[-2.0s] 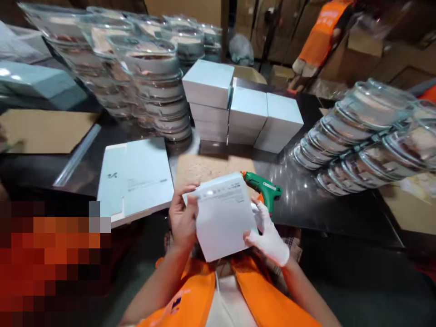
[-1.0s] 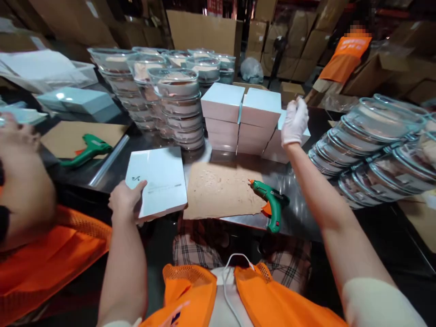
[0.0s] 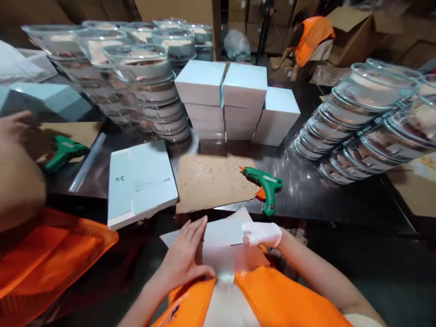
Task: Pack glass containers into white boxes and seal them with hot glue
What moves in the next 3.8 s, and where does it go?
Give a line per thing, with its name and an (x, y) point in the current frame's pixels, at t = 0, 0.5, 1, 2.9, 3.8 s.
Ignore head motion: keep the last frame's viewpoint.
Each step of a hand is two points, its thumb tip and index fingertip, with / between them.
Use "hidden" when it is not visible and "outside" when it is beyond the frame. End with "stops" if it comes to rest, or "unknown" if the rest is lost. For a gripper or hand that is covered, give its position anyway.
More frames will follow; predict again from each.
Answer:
white cardboard box: (218, 243) (241, 205) (239, 218) (225, 214) (226, 226)
green hot glue gun: (264, 183) (264, 183) (264, 183) (283, 184) (261, 176)
left hand: (213, 259)/(208, 218) (230, 233)/(224, 212) (225, 241)/(211, 214) (218, 209)/(213, 200) (207, 204)/(206, 193)
right hand: (242, 246)/(228, 236) (254, 219)/(264, 188) (259, 214)/(266, 198) (271, 195)/(264, 197) (252, 226)/(236, 197)

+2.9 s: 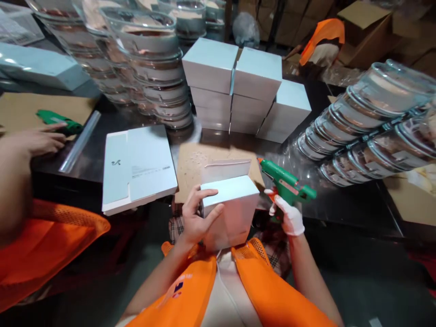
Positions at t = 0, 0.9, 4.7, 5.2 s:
white cardboard box: (228, 209) (230, 221) (232, 191) (233, 194)
left hand: (221, 203)/(216, 194) (211, 197)/(209, 186) (212, 230)/(204, 181) unknown
right hand: (273, 193)/(265, 194) (257, 223)/(240, 193) (335, 167)/(342, 136) (315, 199)/(294, 175)

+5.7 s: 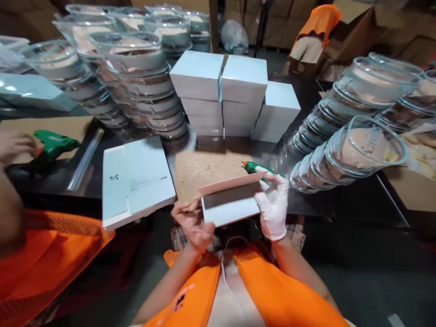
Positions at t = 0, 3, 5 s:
white cardboard box: (230, 202) (235, 224) (289, 82)
left hand: (210, 224)/(207, 207) (216, 205)/(202, 184) (133, 168)/(103, 182)
right hand: (256, 189)/(260, 177) (273, 200)/(245, 187) (332, 75)/(331, 75)

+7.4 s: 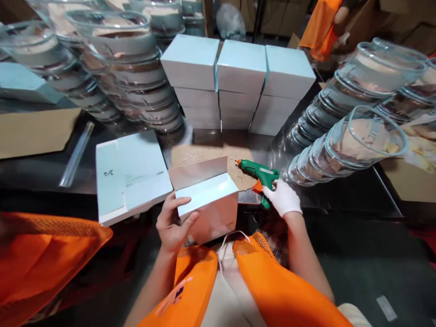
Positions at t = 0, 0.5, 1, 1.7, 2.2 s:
white cardboard box: (206, 202) (226, 204) (231, 208) (219, 203) (230, 206)
green hot glue gun: (261, 175) (293, 168) (253, 211) (271, 170) (264, 167)
left hand: (195, 211)/(187, 203) (216, 205)/(210, 196) (227, 205)/(222, 197) (205, 201)/(199, 193) (216, 203)/(210, 193)
right hand: (264, 187)/(271, 188) (272, 187)/(271, 192) (237, 221)/(243, 218) (262, 180)/(255, 184) (253, 174)/(251, 172)

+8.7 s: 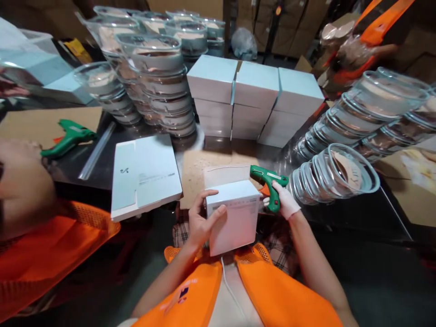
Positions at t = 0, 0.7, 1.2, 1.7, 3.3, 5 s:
white cardboard box: (232, 214) (240, 221) (239, 221) (221, 205) (211, 55) (211, 55)
white cardboard box: (146, 174) (146, 174) (146, 174) (146, 174) (120, 161) (240, 211)
left hand: (222, 205)/(216, 195) (224, 204)/(211, 187) (229, 204)/(225, 201) (196, 185)/(189, 178) (97, 154)/(78, 157) (219, 230)/(210, 202)
right hand: (271, 179)/(264, 190) (274, 199)/(252, 191) (253, 206)/(249, 197) (246, 208)/(246, 187) (251, 191)/(246, 181) (258, 208)/(261, 195)

